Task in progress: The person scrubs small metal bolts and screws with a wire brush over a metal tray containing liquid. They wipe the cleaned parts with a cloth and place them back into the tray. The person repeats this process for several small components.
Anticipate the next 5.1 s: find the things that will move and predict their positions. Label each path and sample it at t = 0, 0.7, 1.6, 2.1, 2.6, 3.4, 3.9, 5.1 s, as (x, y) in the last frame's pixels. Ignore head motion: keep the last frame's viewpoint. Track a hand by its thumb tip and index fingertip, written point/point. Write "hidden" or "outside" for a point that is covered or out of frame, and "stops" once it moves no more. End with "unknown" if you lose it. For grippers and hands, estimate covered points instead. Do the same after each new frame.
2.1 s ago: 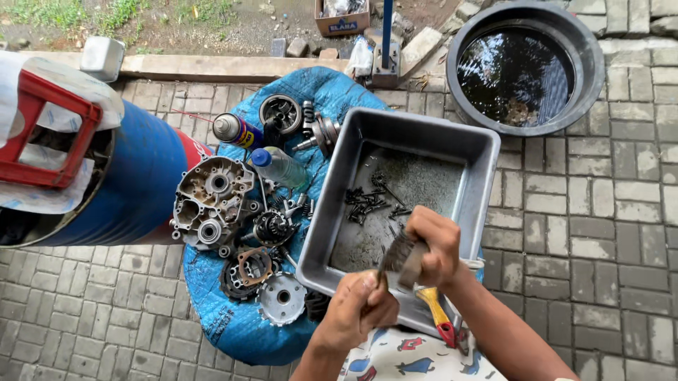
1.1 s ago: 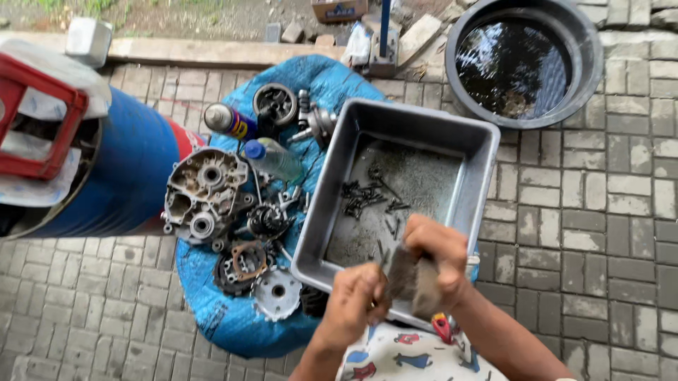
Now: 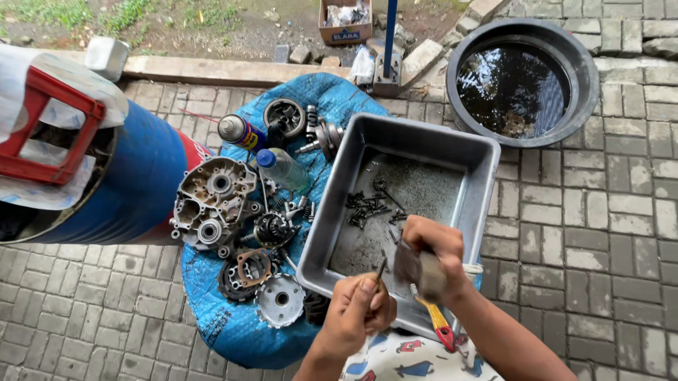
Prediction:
wooden-handled wire brush: (421, 268) (403, 249) (426, 232) (419, 234) (416, 245) (411, 237) (402, 272) (426, 260)
dirty off-white cloth: (470, 271) (470, 271) (470, 271) (470, 271) (470, 271) (470, 271) (470, 271) (531, 290)
small dark metal bolt: (381, 269) (375, 261) (364, 271) (369, 275) (383, 273) (349, 277) (336, 251) (383, 250)
left hand: (372, 281)/(373, 308) (368, 271)/(368, 301) (357, 284)/(360, 311) (368, 292)/(353, 310) (377, 287)/(372, 309) (350, 283)/(353, 295) (335, 257)/(333, 252) (372, 261)/(377, 259)
right hand: (456, 261)/(421, 260) (429, 242)/(409, 246) (456, 209)/(415, 236) (463, 216)/(415, 214) (449, 252)/(407, 244) (381, 253)/(394, 244) (379, 295)/(381, 280) (564, 280)/(560, 272)

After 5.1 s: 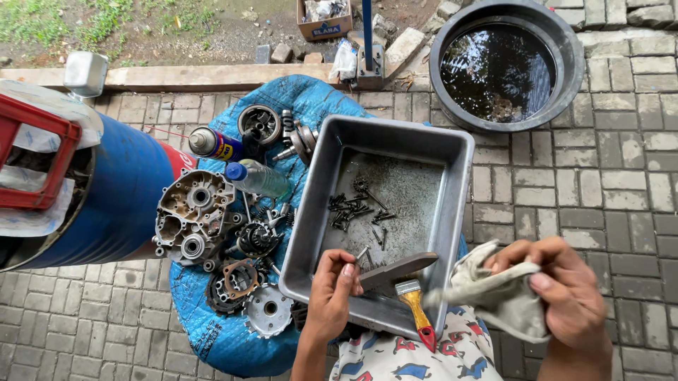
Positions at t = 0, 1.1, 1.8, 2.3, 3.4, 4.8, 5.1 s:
dirty off-white cloth: (498, 293) (403, 279) (371, 285) (350, 271) (382, 281) (167, 362) (150, 350)
small dark metal bolt: (360, 255) (379, 294) (361, 270) hidden hidden hidden hidden
left hand: (350, 267)/(356, 265) (366, 304)/(368, 301) (395, 312)/(350, 255) (354, 278)/(353, 257) (367, 276)/(360, 296) (252, 318)/(253, 319) (202, 315)/(208, 317)
right hand: (536, 278)/(531, 269) (400, 236)/(392, 252) (379, 270)/(377, 259) (373, 275)/(375, 266) (410, 260)/(406, 257) (258, 321)/(273, 331) (242, 337)/(250, 333)

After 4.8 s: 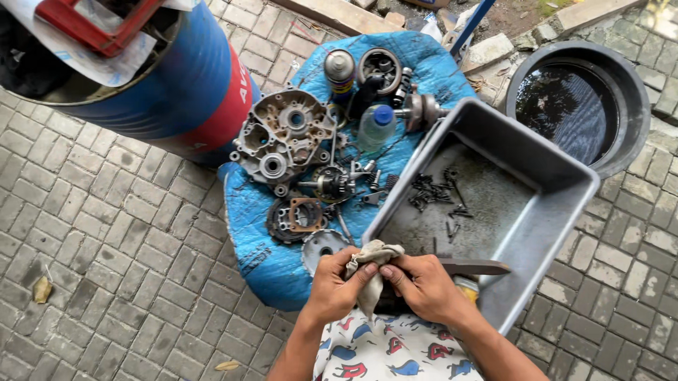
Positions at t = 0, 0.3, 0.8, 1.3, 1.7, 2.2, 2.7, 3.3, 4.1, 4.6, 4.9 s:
wooden-handled wire brush: (464, 267) (464, 267) (464, 267) (464, 267) (464, 267) (464, 267) (464, 267) (464, 267) (464, 267) (464, 267) (473, 278)
dirty off-white cloth: (372, 270) (295, 273) (224, 286) (258, 295) (263, 292) (289, 287) (399, 331) outside outside outside outside
left hand: (374, 266)/(371, 268) (309, 260)/(312, 263) (243, 277)/(249, 274) (281, 287)/(287, 287) (287, 285)/(294, 282) (328, 295)/(324, 306) (380, 312)/(395, 322) (556, 293)/(564, 257) (618, 297)/(606, 295) (518, 225)/(515, 219) (488, 230)/(490, 232)
right hand: (384, 269)/(392, 282) (362, 283)/(365, 282) (336, 266)/(336, 261) (340, 284)/(338, 280) (347, 291)/(346, 290) (327, 304)/(329, 293) (404, 322)/(390, 306) (544, 297)/(542, 287) (656, 310)/(660, 302) (568, 275)/(563, 263) (487, 273)/(486, 268)

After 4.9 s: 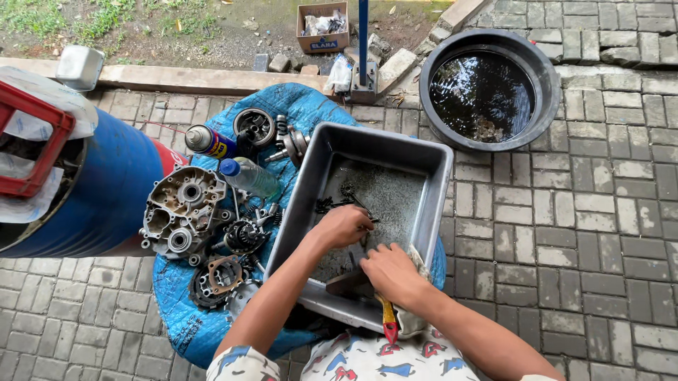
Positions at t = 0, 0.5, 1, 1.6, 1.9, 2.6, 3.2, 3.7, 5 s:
wooden-handled wire brush: (355, 278) (377, 269) (397, 231) (404, 211) (393, 227) (358, 240) (376, 261) (378, 239) (374, 266)
small dark metal bolt: hidden hidden hidden (360, 224) (345, 228) (340, 251) (335, 246) (341, 247) hidden
left hand: (365, 230)/(369, 232) (364, 237)/(366, 240) (359, 235)/(357, 234) (350, 221)/(356, 228) (345, 240)/(356, 243) (336, 254)/(344, 268) (330, 257)/(337, 272) (334, 260)/(340, 274) (339, 266)/(347, 253)
right hand: (368, 272)/(369, 266) (387, 276)/(384, 260) (400, 256)/(400, 240) (400, 227)/(388, 201) (400, 214)/(372, 234) (370, 233)/(367, 232) (378, 260)/(365, 243) (380, 230)/(375, 229) (375, 267)/(370, 246)

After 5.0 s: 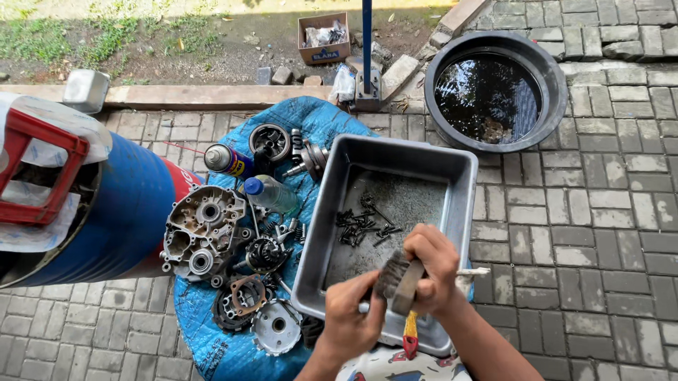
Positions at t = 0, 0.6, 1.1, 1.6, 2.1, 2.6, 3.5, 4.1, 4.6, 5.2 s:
wooden-handled wire brush: (399, 283) (431, 262) (409, 288) (420, 248) (416, 297) (407, 264) (418, 298) (422, 266) (424, 303) (426, 265)
small dark metal bolt: hidden (389, 277) (385, 289) (387, 281) (392, 276) (383, 279) (388, 271) (384, 274) (385, 271) (387, 293)
left hand: (382, 289)/(389, 274) (386, 295)/(389, 284) (391, 293)/(402, 291) (379, 288)/(376, 316) (383, 282)/(378, 310) (378, 285)/(374, 314) (385, 279)/(386, 294) (379, 289)/(387, 290) (382, 287)/(384, 289) (379, 298)/(382, 296)
right hand: (429, 291)/(412, 266) (434, 263)/(434, 253) (436, 297)/(415, 270) (446, 234)/(430, 244) (451, 303)/(418, 271) (420, 249)/(415, 251) (453, 304)/(421, 277) (426, 258)/(425, 260) (458, 300)/(423, 277) (440, 247)/(429, 261)

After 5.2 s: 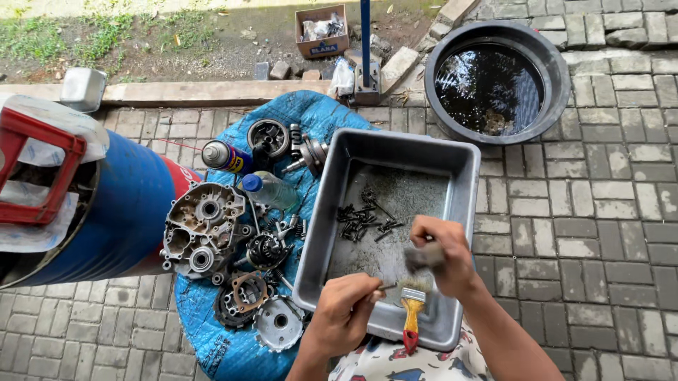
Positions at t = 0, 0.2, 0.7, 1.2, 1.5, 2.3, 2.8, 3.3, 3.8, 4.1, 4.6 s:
wooden-handled wire brush: (426, 257) (408, 279) (430, 257) (416, 282) (397, 266) (383, 260) (385, 258) (396, 273) (381, 268) (383, 274) (404, 236)
small dark metal bolt: (387, 287) (382, 285) (386, 271) (386, 272) (365, 266) (368, 259) (374, 258) (371, 251) (369, 257) (368, 260) (365, 267)
left hand: (379, 292)/(382, 290) (380, 291)/(383, 287) (380, 281)/(380, 283) (382, 278)/(382, 274) (367, 273)/(371, 266) (364, 267)/(372, 261) (373, 267)/(375, 258) (369, 260)/(375, 251) (368, 274)/(378, 273) (369, 274)/(378, 283) (356, 276)/(368, 286)
right hand: (441, 239)/(429, 252) (429, 255)/(414, 265) (448, 237)/(433, 252) (440, 262)/(416, 265) (411, 241)/(406, 259) (400, 237)/(397, 255) (403, 237)/(397, 257) (417, 252)/(401, 264) (399, 261)/(394, 256) (404, 272)/(400, 261) (430, 224)/(419, 232)

